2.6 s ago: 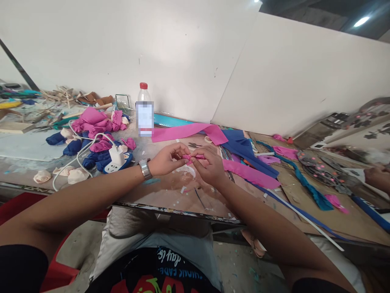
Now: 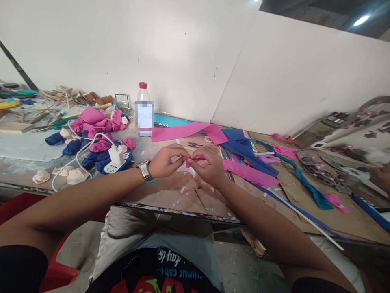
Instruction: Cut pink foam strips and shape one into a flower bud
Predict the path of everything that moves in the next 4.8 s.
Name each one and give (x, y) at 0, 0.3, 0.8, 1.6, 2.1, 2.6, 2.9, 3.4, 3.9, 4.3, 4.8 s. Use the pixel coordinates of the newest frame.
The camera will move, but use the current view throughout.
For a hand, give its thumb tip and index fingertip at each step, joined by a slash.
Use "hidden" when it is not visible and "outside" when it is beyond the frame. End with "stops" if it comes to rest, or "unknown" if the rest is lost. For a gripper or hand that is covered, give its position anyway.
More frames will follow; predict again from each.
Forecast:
left hand: (188, 159)/(191, 160) (189, 158)/(191, 158) (189, 157)/(191, 158) (188, 154)/(191, 154) (190, 156)/(189, 160) (191, 160)/(192, 152) (190, 159)/(191, 152) (187, 156)/(189, 153) (188, 159)/(190, 158) stops

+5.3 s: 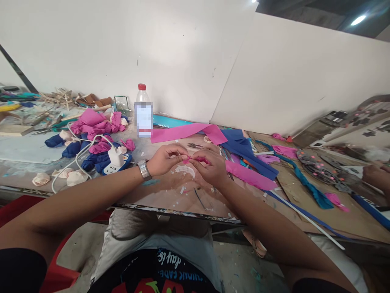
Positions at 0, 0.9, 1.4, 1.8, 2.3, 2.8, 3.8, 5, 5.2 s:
right hand: (189, 159)/(192, 160) (189, 158)/(193, 158) (188, 159)/(194, 158) (187, 159)/(192, 156) (188, 159)/(188, 154) (194, 154)/(195, 152) (192, 154)/(194, 157) (186, 163)/(193, 162) (186, 164)/(193, 164)

